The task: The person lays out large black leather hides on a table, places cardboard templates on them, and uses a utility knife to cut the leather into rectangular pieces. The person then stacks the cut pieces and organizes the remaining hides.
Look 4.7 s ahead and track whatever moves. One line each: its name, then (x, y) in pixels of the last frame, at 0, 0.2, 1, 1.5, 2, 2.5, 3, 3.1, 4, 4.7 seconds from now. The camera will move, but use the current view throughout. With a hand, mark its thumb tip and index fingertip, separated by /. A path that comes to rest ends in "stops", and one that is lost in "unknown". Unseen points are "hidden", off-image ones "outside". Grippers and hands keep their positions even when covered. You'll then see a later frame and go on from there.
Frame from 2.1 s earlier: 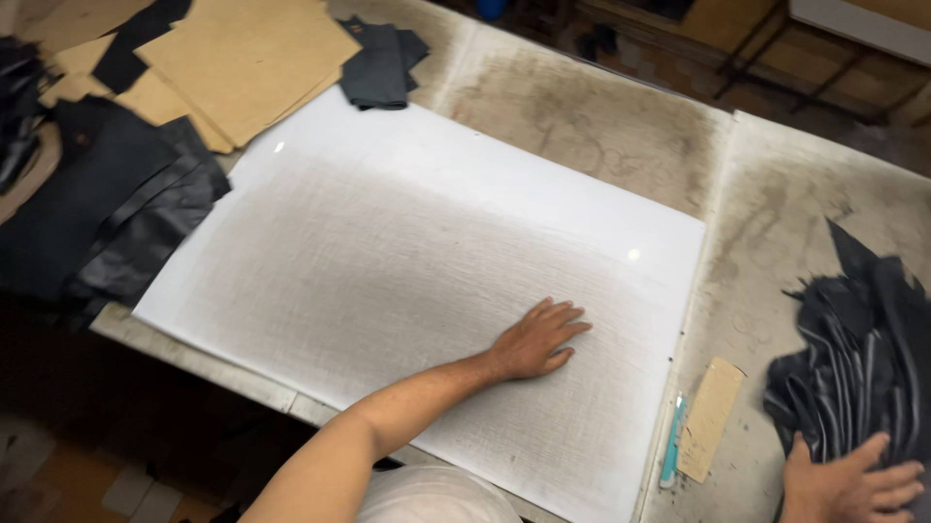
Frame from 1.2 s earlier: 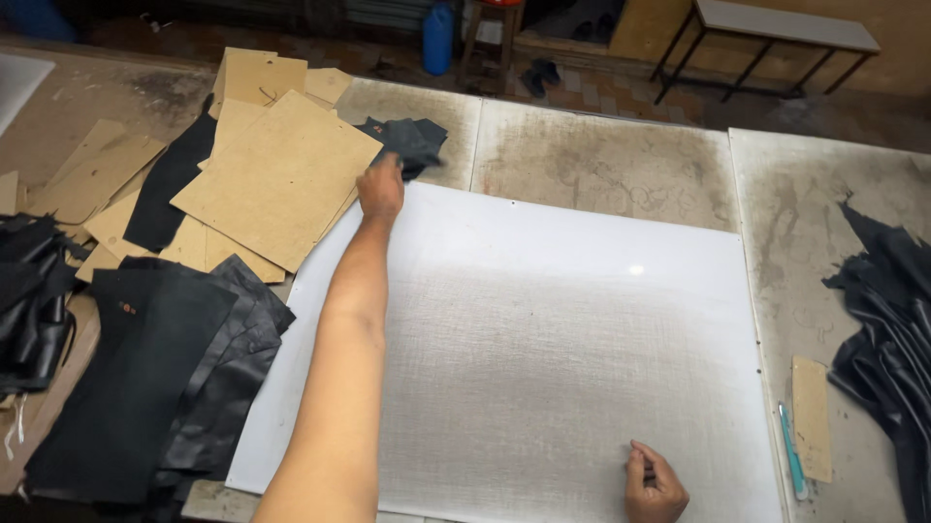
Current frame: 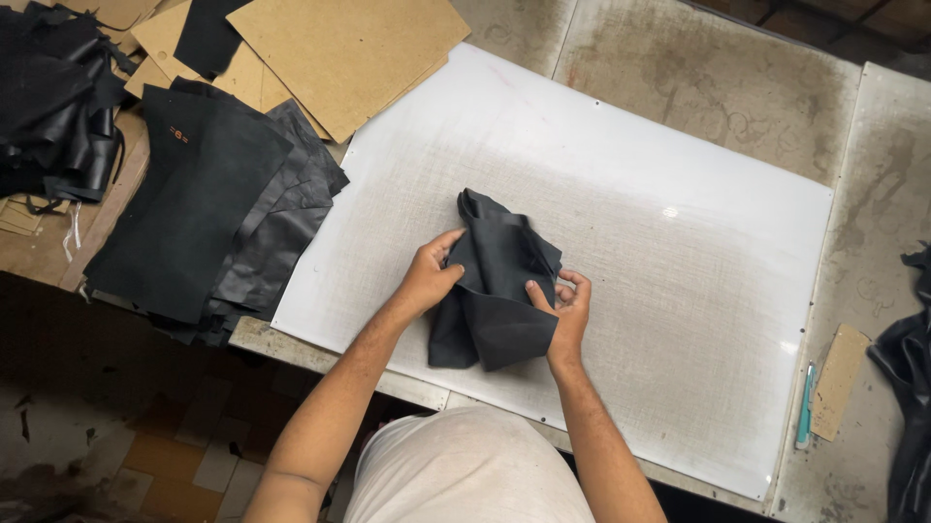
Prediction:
long black leather strip: (495, 283) (498, 299) (571, 216) (544, 218) (533, 224) (509, 241) (507, 242) (507, 244) (493, 227) (493, 227)
left hand: (461, 267)/(468, 230) (462, 276)/(482, 252) (488, 248)/(491, 208) (483, 273)/(475, 262) (470, 327)/(463, 312) (437, 328)/(416, 319) (434, 331)/(421, 332) (433, 330)/(419, 329) (60, 247)/(92, 292) (165, 249)/(183, 250)
right hand: (529, 286)/(559, 270) (523, 292)/(533, 279) (687, 71)/(733, 8) (513, 280)/(532, 240) (523, 256)/(537, 229) (524, 127)/(553, 84) (536, 126)/(563, 90) (525, 155)/(545, 117) (197, 258)/(178, 203) (231, 260)/(208, 205)

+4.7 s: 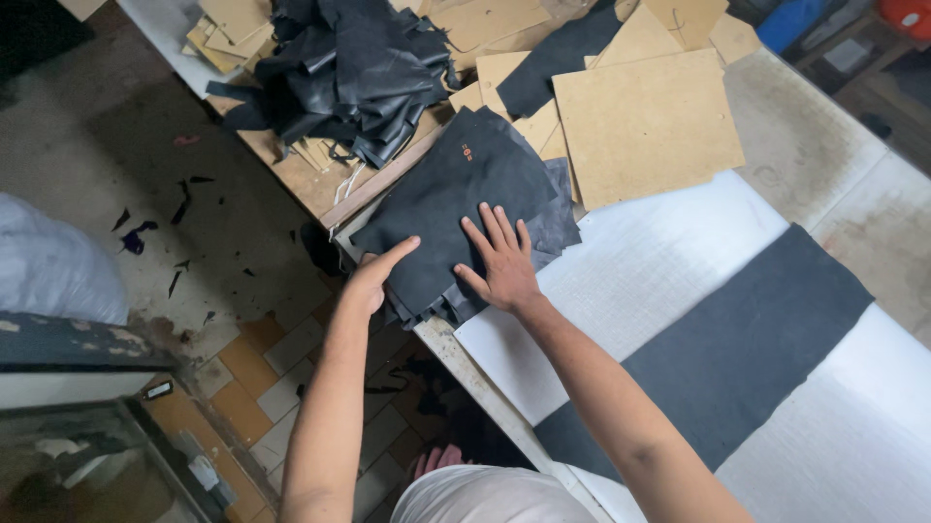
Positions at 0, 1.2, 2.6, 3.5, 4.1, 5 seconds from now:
long black leather strip: (716, 363) (716, 363) (716, 363) (716, 363) (834, 332) (749, 400)
stack of cut black leather pieces: (465, 215) (712, 359) (670, 411) (684, 390) (704, 378) (636, 461)
left hand: (420, 241)/(418, 241) (701, 405)/(723, 394) (580, 435)/(571, 416) (696, 381)/(671, 366) (683, 386)/(737, 371) (606, 500)/(643, 432)
right hand: (457, 271)/(467, 219) (881, 439)/(805, 376) (613, 501)/(656, 458) (686, 444)/(749, 411) (696, 423)/(742, 385) (632, 521)/(670, 464)

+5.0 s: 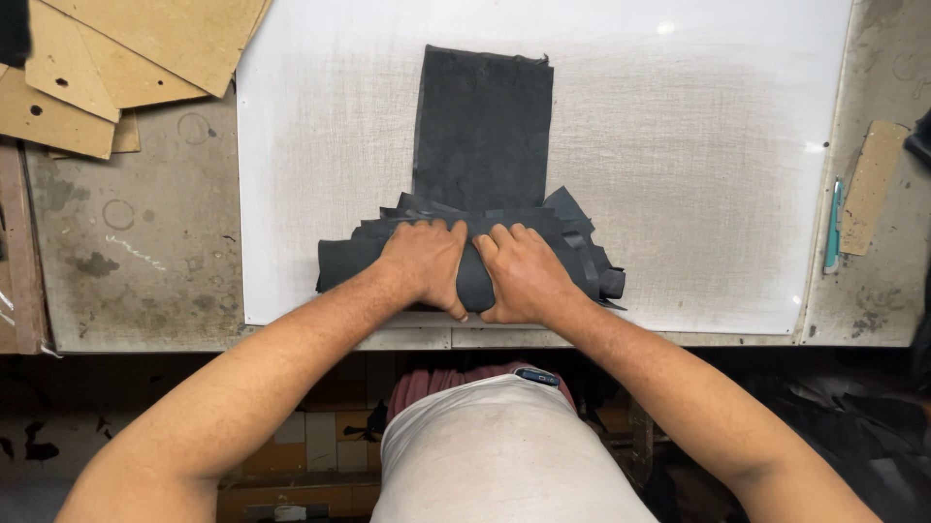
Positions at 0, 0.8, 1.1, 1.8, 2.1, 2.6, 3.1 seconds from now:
long black leather strip: (483, 138) (487, 187) (487, 184) (482, 214) (478, 204) (481, 177) (462, 205)
stack of cut black leather pieces: (473, 261) (477, 286) (476, 267) (475, 274) (474, 267) (466, 235) (472, 221)
left hand: (452, 324)/(444, 242) (459, 337)/(458, 266) (468, 322)/(458, 237) (464, 328)/(452, 246) (471, 321)/(456, 236) (472, 275)/(462, 178) (461, 219)/(448, 195)
right hand: (491, 313)/(486, 245) (491, 343)/(492, 239) (504, 314)/(496, 230) (525, 323)/(525, 234) (501, 318)/(495, 227) (494, 300)/(479, 195) (470, 253)/(488, 187)

